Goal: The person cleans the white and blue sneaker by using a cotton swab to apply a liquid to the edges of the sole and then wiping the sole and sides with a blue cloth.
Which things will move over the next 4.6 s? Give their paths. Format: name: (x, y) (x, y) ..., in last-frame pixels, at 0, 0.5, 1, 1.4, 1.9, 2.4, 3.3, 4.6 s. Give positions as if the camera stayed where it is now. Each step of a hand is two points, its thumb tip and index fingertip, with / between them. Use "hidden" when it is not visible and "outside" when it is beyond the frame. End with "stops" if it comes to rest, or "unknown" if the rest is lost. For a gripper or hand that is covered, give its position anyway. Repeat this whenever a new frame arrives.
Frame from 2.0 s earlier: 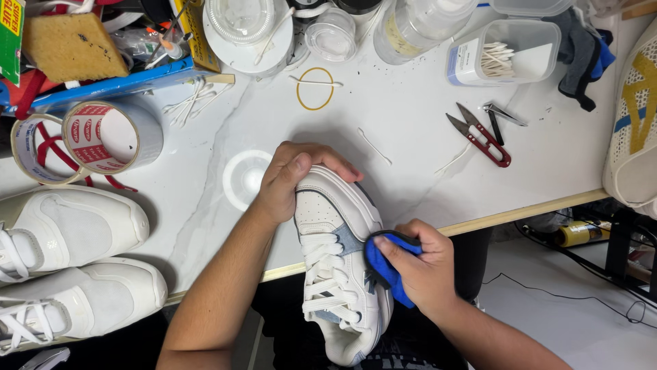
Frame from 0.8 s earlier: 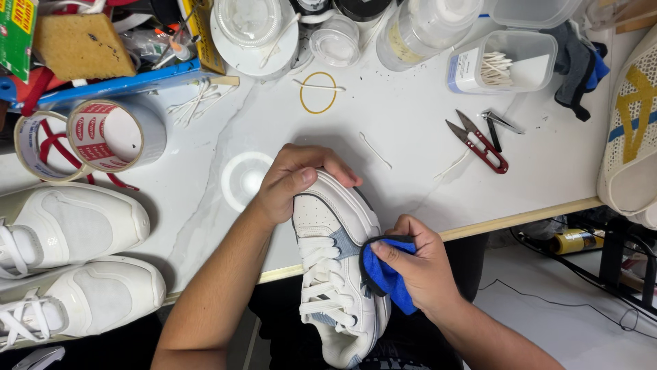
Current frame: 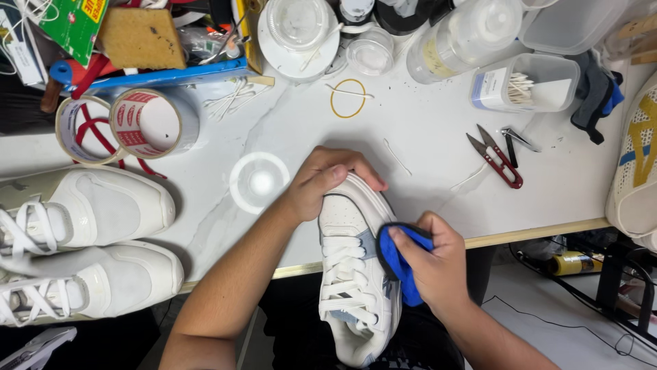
white and blue sneaker: (358, 267) (352, 267) (354, 270) (355, 271) (351, 272) (357, 268) (358, 266) (346, 260)
blue and grey cleaning cloth: (400, 259) (405, 262) (405, 268) (405, 265) (405, 272) (401, 264) (441, 273) (394, 283)
left hand: (343, 169)/(373, 188) (345, 169)/(374, 188) (345, 170)/(374, 186) (347, 174)/(373, 187) (347, 174)/(373, 187) (344, 178)/(372, 189) (305, 170)/(346, 201) (316, 175)/(346, 194)
right hand: (396, 232)/(415, 246) (401, 236)/(418, 251) (399, 243)/(416, 262) (401, 240)/(416, 258) (399, 243)/(416, 262) (398, 235)/(415, 251) (456, 246)/(445, 250) (387, 276)/(397, 265)

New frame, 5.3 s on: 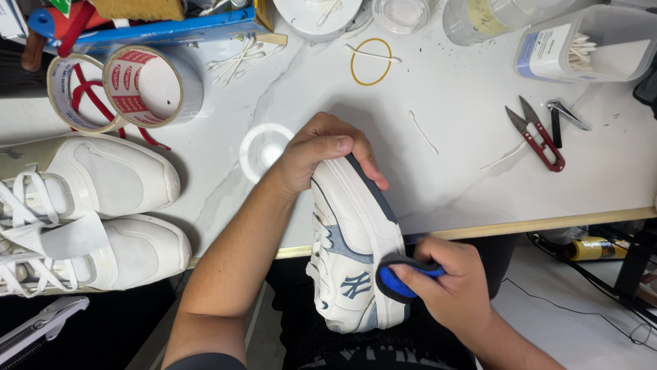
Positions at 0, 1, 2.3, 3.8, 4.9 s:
blue and grey cleaning cloth: (400, 275) (395, 257) (467, 266) (417, 244) (409, 252)
left hand: (347, 148)/(365, 173) (343, 152)/(366, 173) (340, 144)/(364, 169) (368, 179)/(385, 170) (365, 180)/(381, 174)
right hand: (390, 265)/(422, 273) (382, 247)/(414, 251) (483, 245)/(473, 241) (407, 226)/(414, 225) (397, 233)/(413, 245)

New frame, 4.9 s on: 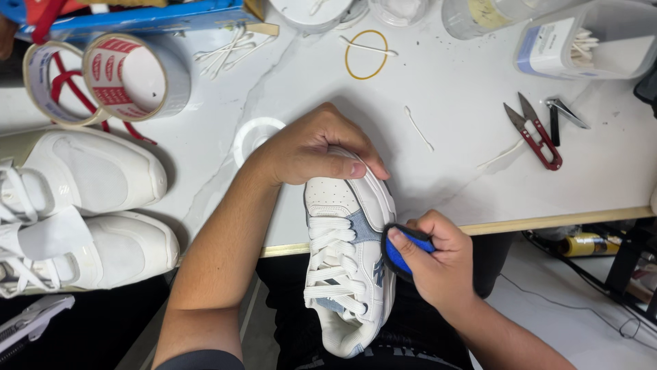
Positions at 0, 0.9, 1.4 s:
blue and grey cleaning cloth: (404, 250) (402, 241) (401, 235)
right hand: (393, 231)/(409, 243) (391, 224)/(403, 236) (391, 214)/(408, 229)

